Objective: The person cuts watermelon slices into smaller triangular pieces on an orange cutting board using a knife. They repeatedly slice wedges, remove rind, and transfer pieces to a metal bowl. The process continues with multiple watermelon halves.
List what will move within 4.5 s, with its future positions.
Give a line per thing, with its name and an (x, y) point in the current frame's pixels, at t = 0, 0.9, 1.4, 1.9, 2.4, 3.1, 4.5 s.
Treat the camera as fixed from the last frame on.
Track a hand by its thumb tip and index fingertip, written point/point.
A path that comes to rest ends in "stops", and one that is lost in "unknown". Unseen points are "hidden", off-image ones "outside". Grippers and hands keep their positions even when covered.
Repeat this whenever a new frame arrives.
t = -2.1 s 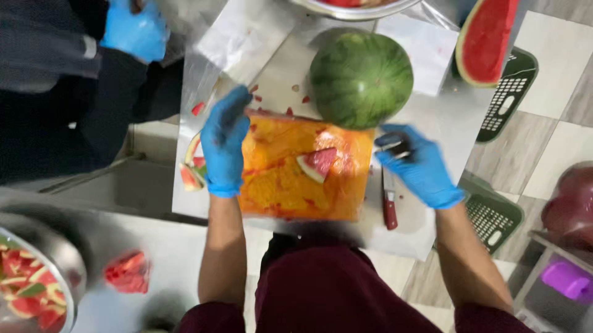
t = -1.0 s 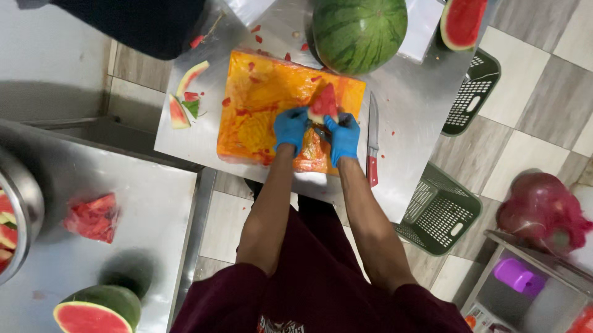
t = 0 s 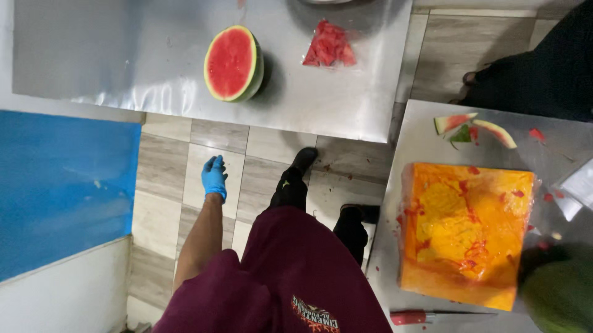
red-handled knife: (437, 316) (437, 316) (437, 316) (437, 316) (447, 332) (417, 274) hidden
large cut watermelon piece: (233, 63) (306, 132) (452, 268) (473, 265) (480, 287) (473, 296) (459, 275)
left hand: (221, 151)/(217, 150) (265, 103)/(300, 97) (440, 217)/(468, 215) (442, 252)/(497, 252) (447, 272)/(492, 254) (438, 283)/(485, 258) (419, 272)/(470, 251)
right hand: (587, 304)/outside (357, 163)/(348, 145) (473, 296)/(491, 283) (481, 265)/(482, 254) (429, 320)/(439, 332) (376, 269)/(373, 277) (391, 233)/(401, 241)

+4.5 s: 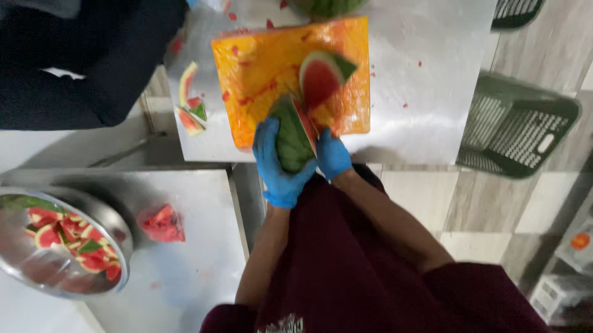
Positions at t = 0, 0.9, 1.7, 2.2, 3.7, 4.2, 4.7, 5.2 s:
red-handled knife: hidden (324, 143) (314, 122) (322, 125) (302, 114) (300, 110) (323, 115) (294, 133)
large cut watermelon piece: (295, 134) (297, 120) (301, 123) (274, 127) (267, 129) (257, 138) (250, 123) (265, 134)
left hand: (314, 155)/(271, 123) (309, 132)/(277, 104) (321, 141)/(273, 122) (277, 136)/(242, 114) (236, 159)/(244, 148) (222, 161)/(235, 145) (280, 163)/(232, 127) (283, 157)/(244, 137)
right hand: (314, 141)/(321, 128) (338, 177)/(346, 167) (330, 154)/(341, 145) (325, 133)/(334, 128) (324, 143)/(330, 137) (310, 138)/(319, 127) (343, 147)/(345, 138) (318, 157)/(323, 148)

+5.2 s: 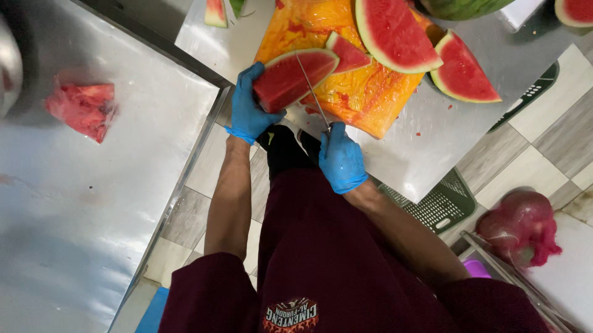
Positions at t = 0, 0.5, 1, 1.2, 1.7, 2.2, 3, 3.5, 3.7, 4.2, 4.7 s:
red-handled knife: (315, 97) (323, 96) (309, 82) (307, 75) (438, 105) (453, 78) (363, 74) (323, 94) (323, 94) (343, 86) (337, 70)
large cut watermelon piece: (292, 79) (293, 79) (281, 82) (276, 85) (102, 170) (94, 176) stops
watermelon wedge: (394, 34) (394, 34) (394, 34) (394, 34) (394, 34) (393, 30) (288, 84) (292, 83) (292, 84) (290, 66) (304, 57)
left hand: (284, 114)/(261, 68) (286, 114)/(262, 67) (286, 113)/(259, 67) (284, 117)/(251, 79) (131, 165)/(96, 180) outside (215, 99)/(242, 85) (240, 93)/(248, 86) (242, 94)/(250, 89) outside/(286, 7) (297, 94)/(277, 40)
right hand: (324, 134)/(334, 128) (330, 132)/(340, 128) (312, 113)/(325, 107) (311, 110)/(323, 105) (401, 118)/(411, 118) (403, 70)/(411, 74) (344, 115)/(351, 119) (330, 129)/(340, 130) (327, 126)/(337, 126) (342, 108)/(355, 110) (339, 115)/(351, 111)

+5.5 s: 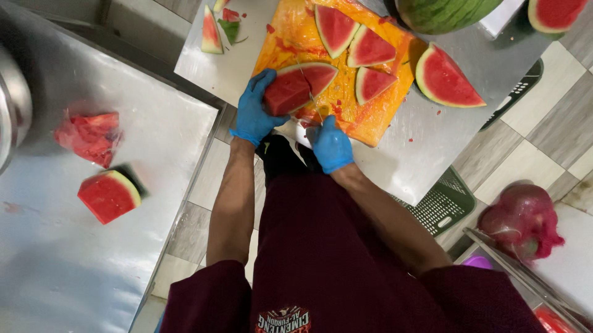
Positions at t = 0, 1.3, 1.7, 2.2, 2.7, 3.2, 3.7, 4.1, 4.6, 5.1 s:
red-handled knife: (310, 94) (507, 128) (492, 150) (297, 86) (346, 89) (324, 102) (316, 92) (350, 105) (302, 90) (303, 93)
watermelon wedge: (448, 79) (445, 79) (426, 97) (220, 149) (294, 89) (295, 92) (282, 94) (282, 61) (289, 88) (278, 96)
watermelon wedge: (287, 91) (136, 183) stops
left hand: (288, 118)/(274, 72) (440, 28)/(421, 27) (405, 92)/(407, 68) (145, 187)/(176, 167) (228, 90)/(247, 88) (232, 101)/(249, 100) (221, 95)/(246, 91) (292, 95)/(251, 53) (277, 119)/(267, 75) (278, 120)/(267, 77)
right hand: (308, 129)/(326, 124) (496, 104)/(481, 92) (475, 141)/(463, 122) (293, 120)/(302, 119) (341, 131)/(351, 128) (330, 143)/(340, 143) (313, 118)/(323, 116) (347, 142)/(354, 139) (315, 130)/(325, 128) (303, 120)/(319, 117)

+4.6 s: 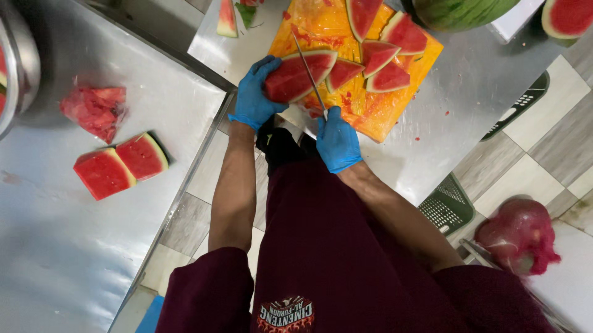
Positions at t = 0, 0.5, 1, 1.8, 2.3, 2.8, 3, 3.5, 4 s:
red-handled knife: (310, 79) (311, 83) (324, 81) (362, 117) (333, 104) (308, 98) (309, 98) (308, 80) (342, 119)
watermelon wedge: (298, 75) (287, 81) (229, 144) (99, 216) stops
small watermelon triangle: hidden (314, 53) (314, 53) (314, 53) (297, 57) (304, 66) (305, 65) (305, 61) (296, 52)
left hand: (285, 106)/(278, 61) (286, 107)/(278, 63) (252, 158)/(230, 136) (294, 97)/(270, 48) (317, 72)/(287, 34) (296, 73)/(288, 52) (296, 73)/(289, 55) (301, 71)/(292, 53) (312, 66)/(289, 40)
right hand: (320, 119)/(330, 118) (309, 110)/(325, 108) (328, 109)/(339, 105) (344, 148)/(343, 150) (329, 136)/(336, 132) (311, 135)/(318, 128) (313, 135)/(321, 128) (306, 106)/(317, 107) (333, 147)/(341, 148)

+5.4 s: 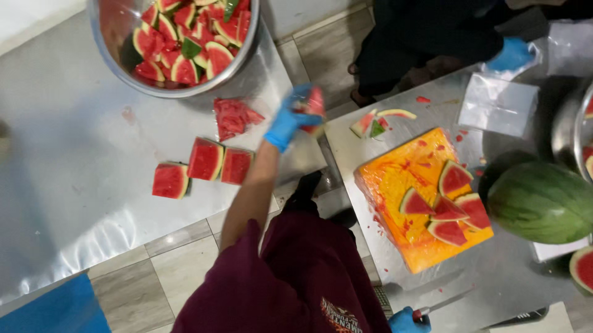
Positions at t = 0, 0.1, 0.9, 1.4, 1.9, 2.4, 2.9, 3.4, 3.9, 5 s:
red-handled knife: (443, 302) (441, 301) (426, 296) (396, 216) (390, 216) (392, 214) (408, 212) (454, 290) (459, 298) (459, 298)
small watermelon triangle: (416, 203) (416, 203) (413, 211) (395, 199) (395, 202) (395, 201) (392, 187) (424, 191) (412, 173) (342, 188)
small watermelon triangle: (312, 109) (226, 69) hidden hidden hidden hidden hidden hidden hidden hidden
left hand: (320, 118)/(312, 86) (244, 85)/(215, 57) (398, 227)/(429, 199) (395, 200)/(395, 183) (394, 197)/(389, 182) (393, 196)/(386, 185) (392, 202)/(391, 177) (423, 212)/(424, 172) (408, 186)/(414, 165) (332, 187)/(346, 182)
right hand: (420, 298)/(428, 304) (420, 296)/(430, 300) (394, 299)/(403, 299) (373, 236)/(380, 238) (370, 240)/(377, 243) (375, 234)/(380, 236) (390, 235)/(398, 237) (421, 304)/(446, 310) (420, 194)/(429, 201) (367, 211)/(401, 196)

